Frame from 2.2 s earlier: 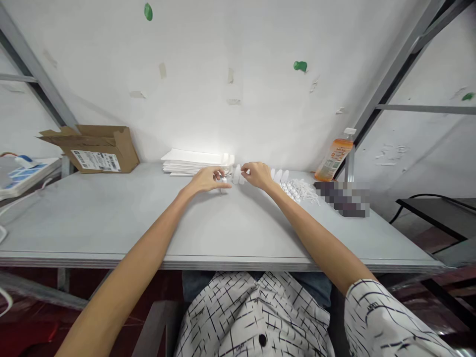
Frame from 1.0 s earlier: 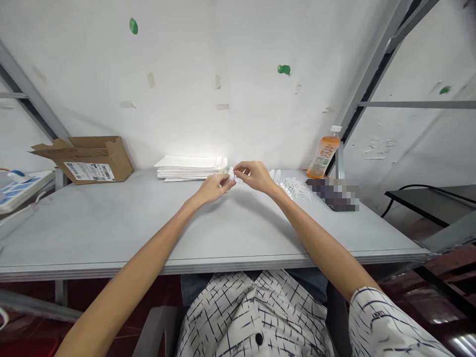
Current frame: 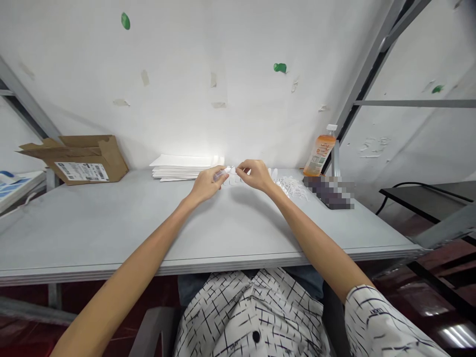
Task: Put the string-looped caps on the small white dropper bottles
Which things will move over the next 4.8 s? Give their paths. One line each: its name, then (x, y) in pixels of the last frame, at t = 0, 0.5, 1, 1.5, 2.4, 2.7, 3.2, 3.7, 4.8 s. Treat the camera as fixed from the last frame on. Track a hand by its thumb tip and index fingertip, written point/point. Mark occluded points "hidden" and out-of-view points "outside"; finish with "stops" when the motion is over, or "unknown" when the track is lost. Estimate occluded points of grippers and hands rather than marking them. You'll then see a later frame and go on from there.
left hand: (229, 174)/(228, 172) (231, 177)/(231, 172) (235, 178)/(230, 175) (232, 174)/(231, 178) (228, 162)/(223, 178) (235, 164)/(232, 171) (234, 171)/(229, 168) (233, 164)/(228, 180) (234, 166)/(230, 182)
right hand: (238, 169)/(236, 176) (237, 169)/(235, 174) (228, 169)/(239, 180) (225, 167)/(237, 179) (223, 170)/(232, 175) (228, 161)/(235, 170) (231, 158)/(240, 171) (231, 163)/(236, 166) (256, 166)/(258, 163)

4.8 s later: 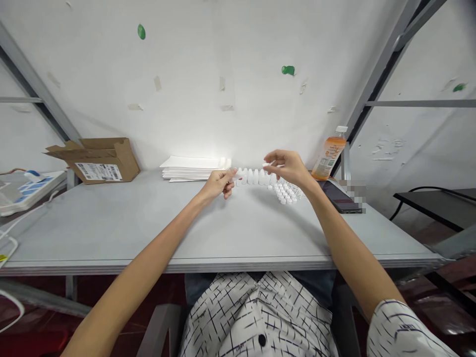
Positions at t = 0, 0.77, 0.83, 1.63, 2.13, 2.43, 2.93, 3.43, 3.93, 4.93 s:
small white dropper bottle: (237, 175) (243, 179) (243, 179) (244, 180) (246, 182) (248, 184) (252, 184) (254, 184) (240, 181) (248, 191)
left hand: (241, 167)/(236, 183) (246, 176)/(227, 187) (246, 176)/(227, 187) (247, 179)/(239, 190) (249, 181)/(241, 192) (251, 182)/(237, 195) (254, 184)/(237, 196) (257, 183)/(246, 196) (243, 181)/(231, 191) (251, 192)/(240, 200)
right hand: (262, 168)/(264, 165) (274, 189)/(268, 190) (275, 188)/(269, 191) (257, 171)/(254, 173) (249, 188)/(250, 192) (255, 191)/(257, 193) (262, 185)/(262, 188) (265, 182)/(265, 184) (298, 164)/(298, 168) (312, 183)/(305, 181)

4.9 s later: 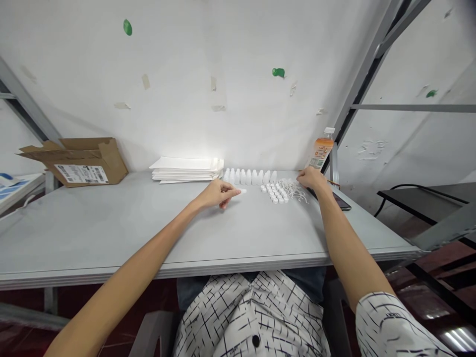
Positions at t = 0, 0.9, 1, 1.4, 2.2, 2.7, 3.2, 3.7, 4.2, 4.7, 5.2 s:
small white dropper bottle: (241, 191) (232, 172) (231, 172) (222, 171) (222, 175) (220, 179) (224, 193) (224, 194) (224, 194) (224, 194) (225, 189)
left hand: (244, 193)/(233, 201) (235, 174)/(231, 179) (234, 173)/(230, 176) (226, 168)/(225, 175) (224, 172)/(221, 185) (222, 176)/(217, 191) (228, 194)/(215, 200) (227, 195)/(216, 200) (226, 194)/(216, 201) (227, 194)/(218, 203) (231, 192)/(227, 193)
right hand: (303, 182)/(297, 180) (238, 172)/(237, 173) (235, 168)/(234, 169) (230, 159)/(235, 162) (241, 176)/(239, 175) (248, 172)/(247, 174) (232, 198)/(238, 204) (235, 200)/(242, 206) (236, 200)/(243, 206) (241, 173)/(238, 170) (241, 179)/(243, 182)

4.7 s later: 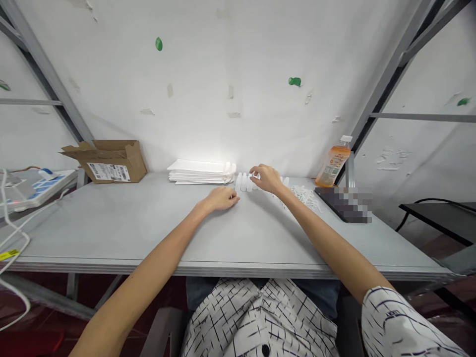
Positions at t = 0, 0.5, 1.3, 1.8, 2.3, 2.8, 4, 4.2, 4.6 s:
small white dropper bottle: (236, 197) (237, 193) (240, 190) (241, 190) (246, 192) (248, 193) (251, 194) stops
thin white string loop: hidden hidden (306, 187) (301, 189) (293, 174) (260, 189) (255, 190) stops
left hand: (238, 198)/(230, 206) (242, 196)/(239, 196) (247, 193)/(247, 188) (248, 192)/(247, 187) (249, 195)/(250, 189) (251, 197)/(252, 190) (254, 198)/(255, 194) (253, 196)/(255, 183) (254, 195)/(254, 189)
right hand: (253, 177)/(250, 174) (254, 183)/(255, 187) (307, 185)/(313, 190) (300, 188)/(303, 190) (291, 173)/(295, 176) (260, 192)/(262, 194) (256, 194)/(251, 195) (255, 192)/(252, 186) (254, 191)/(256, 192)

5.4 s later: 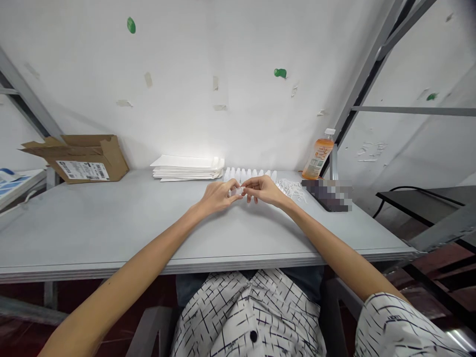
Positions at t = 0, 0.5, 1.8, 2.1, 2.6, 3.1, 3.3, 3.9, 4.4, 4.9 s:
small white dropper bottle: (239, 190) (239, 188) (241, 188) (241, 182) (230, 179) (239, 184) (241, 190) stops
small white bottle cap: hidden hidden hidden hidden (275, 193) (267, 177) (261, 175) (251, 185) stops
left hand: (242, 196)/(237, 190) (240, 189)/(239, 187) (234, 186)/(241, 190) (239, 185)/(242, 182) (234, 181)/(236, 174) (240, 188)/(241, 182) (242, 194)/(246, 188) (245, 191)/(251, 186) (248, 190)/(251, 188) (244, 193)/(250, 189)
right hand: (241, 191)/(240, 192) (240, 186)/(244, 187) (247, 189)/(251, 183) (247, 179)/(246, 177) (276, 196)/(278, 196) (266, 178)/(270, 181) (260, 174)/(264, 177) (252, 183)/(255, 185) (249, 189)/(249, 186) (246, 183)/(255, 196)

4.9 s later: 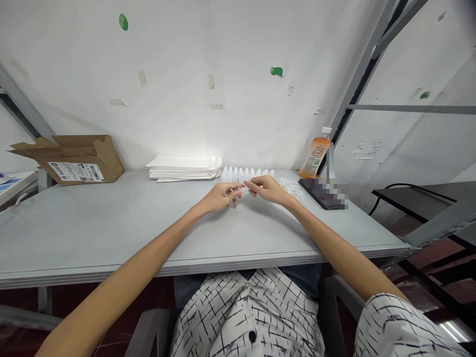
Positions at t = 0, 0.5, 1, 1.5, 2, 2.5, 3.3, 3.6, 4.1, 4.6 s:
left hand: (242, 192)/(248, 188) (242, 192)/(248, 189) (241, 193)/(248, 192) (239, 190)/(245, 188) (240, 189)/(247, 192) (244, 191)/(248, 194) (245, 192)/(248, 193) (245, 194)/(247, 193) (241, 193)/(237, 187) (236, 191)/(239, 186)
right hand: (244, 182)/(253, 195) (243, 183)/(253, 196) (243, 189)/(248, 195) (243, 185)/(245, 189) (243, 184)/(246, 190) (243, 181)/(251, 196) (243, 185)/(249, 194) (242, 184)/(253, 195) (250, 180)/(253, 180) (246, 184)/(248, 185)

